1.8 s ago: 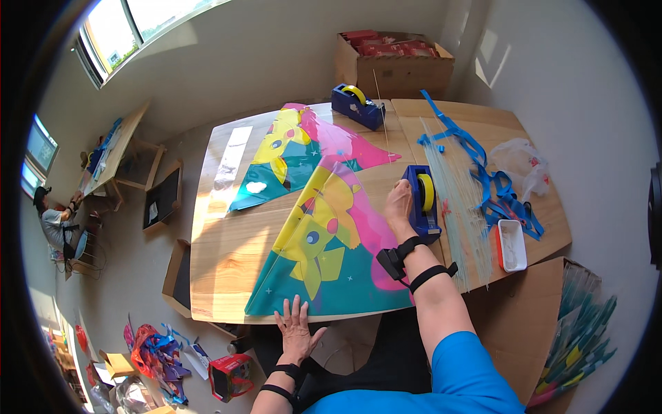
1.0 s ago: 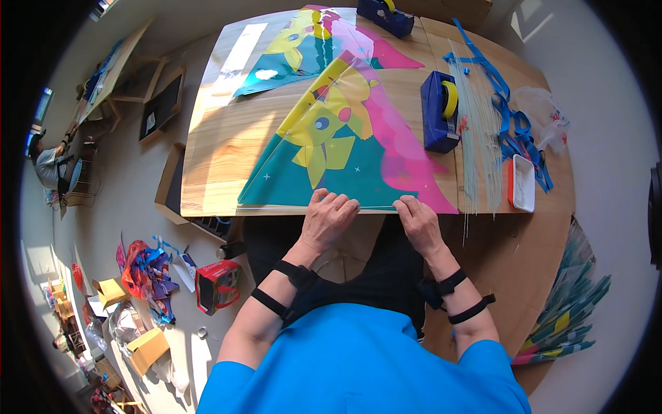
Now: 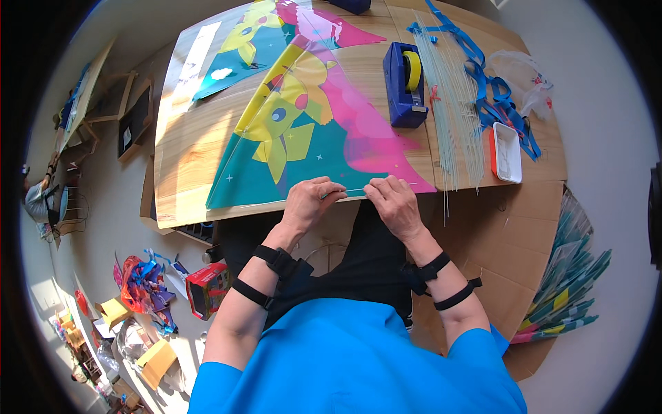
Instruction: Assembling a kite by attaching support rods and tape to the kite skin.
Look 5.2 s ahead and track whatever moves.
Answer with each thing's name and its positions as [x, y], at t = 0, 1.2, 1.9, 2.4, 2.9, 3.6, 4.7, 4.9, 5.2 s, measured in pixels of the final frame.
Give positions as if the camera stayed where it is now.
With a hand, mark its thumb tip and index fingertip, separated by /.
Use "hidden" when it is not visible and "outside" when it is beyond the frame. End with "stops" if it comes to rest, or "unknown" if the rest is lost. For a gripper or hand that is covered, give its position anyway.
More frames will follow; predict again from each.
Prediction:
teal and pink cartoon kite skin: [305, 135] [305, 135] [305, 135] [305, 135] [305, 135] [305, 135] [305, 135] [298, 134] [291, 134]
thin rod with white connector: [350, 190] [338, 186] [343, 189] [343, 189] [343, 189] [345, 189] [345, 192] [330, 184] [321, 181]
left hand: [340, 198]/[341, 189] [341, 192]/[342, 181] [336, 192]/[341, 181] [336, 193]/[341, 182] [338, 191]/[339, 183] [338, 191]/[339, 183] [307, 183]/[294, 154] [273, 183]/[260, 157] [262, 183]/[252, 157]
right hand: [376, 195]/[373, 185] [368, 184]/[367, 182] [369, 187]/[368, 185] [368, 187]/[366, 186] [368, 186]/[365, 185] [377, 186]/[374, 184] [366, 191]/[365, 184] [352, 182]/[352, 181] [343, 180]/[342, 178]

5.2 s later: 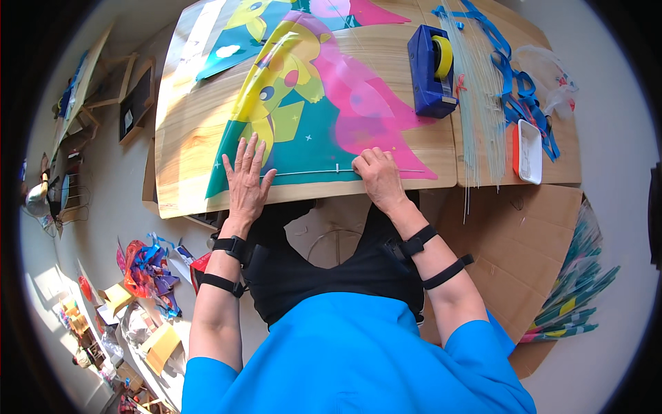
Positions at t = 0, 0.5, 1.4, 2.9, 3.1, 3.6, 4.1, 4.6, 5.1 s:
left hand: [273, 170]/[262, 141] [241, 165]/[231, 141] [327, 176]/[333, 160] [335, 172]/[332, 158] [335, 174]/[331, 156] [334, 178]/[331, 154] [331, 179]/[329, 154] [321, 193]/[318, 169] [314, 250]/[318, 237]
right hand: [361, 169]/[360, 167] [360, 163]/[359, 162] [358, 166]/[356, 164] [358, 165]/[357, 165] [359, 165]/[356, 164] [357, 167]/[356, 164] [350, 169]/[360, 156] [434, 190]/[440, 189] [492, 144]/[489, 143]

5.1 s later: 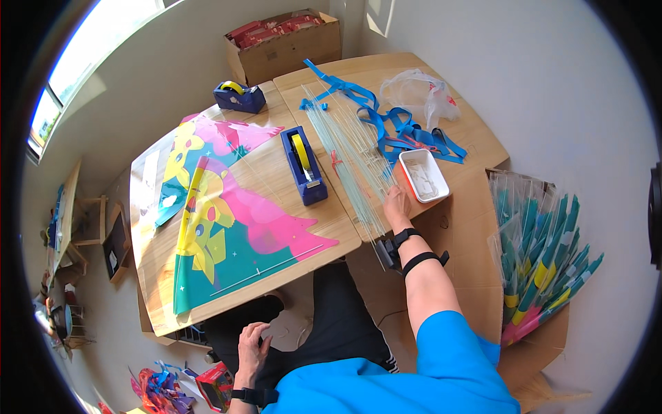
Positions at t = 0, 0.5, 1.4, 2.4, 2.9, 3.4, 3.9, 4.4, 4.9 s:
thin plain rod: hidden [381, 164] [373, 166] [347, 242] [334, 256] [337, 256] [342, 260] [349, 263] [351, 267]
strip of clear tape: hidden hidden hidden hidden hidden hidden [312, 175] [320, 184] [353, 265]
left hand: [271, 338]/[269, 327] [282, 336]/[283, 327] [276, 338]/[276, 330] [335, 314]/[336, 304] [355, 309]/[355, 306] [360, 308]/[360, 305] [365, 304]/[367, 306] [370, 300]/[371, 304] [370, 295]/[371, 296]
right hand: [391, 189]/[390, 190] [391, 188]/[391, 189] [389, 181]/[389, 182] [357, 274]/[356, 273] [349, 290]/[349, 289] [354, 252]/[354, 252] [313, 177]/[317, 182] [325, 194]/[329, 201] [382, 326]/[383, 326]

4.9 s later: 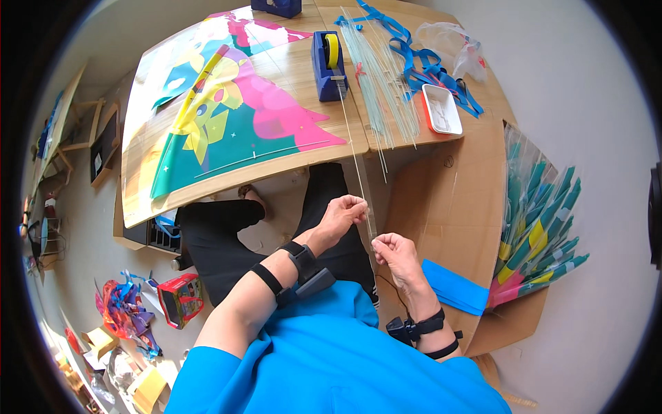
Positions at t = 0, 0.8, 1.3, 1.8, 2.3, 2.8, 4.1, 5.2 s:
thin plain rod: [357, 166] [306, 160] [304, 73] [291, 65] stops
strip of clear tape: [358, 166] [372, 183] [353, 166] [358, 174] [251, 216] [255, 245] [258, 236] [263, 161]
left hand: [367, 203]/[367, 206] [318, 210]/[319, 212] [329, 89]/[323, 101] [344, 94]/[343, 97] [161, 201]/[161, 197] [185, 254]/[186, 252] [179, 251]/[179, 248] [187, 183]/[187, 183]
right hand: [373, 239]/[374, 240] [390, 241]/[391, 241] [371, 254]/[371, 255] [373, 257]/[374, 257] [348, 231]/[350, 229] [343, 232]/[343, 226] [349, 216]/[355, 207] [346, 142]/[355, 135]

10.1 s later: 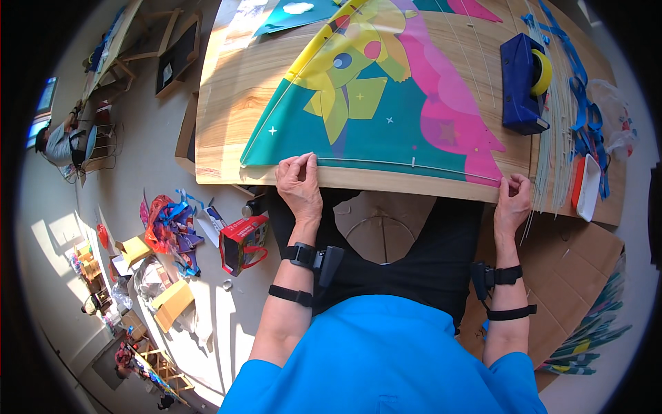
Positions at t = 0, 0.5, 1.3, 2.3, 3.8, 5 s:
left hand: [313, 158]/[311, 155] [311, 158]/[307, 155] [310, 157]/[307, 155] [316, 158]/[312, 156] [315, 158]/[306, 157] [297, 180]/[308, 149]

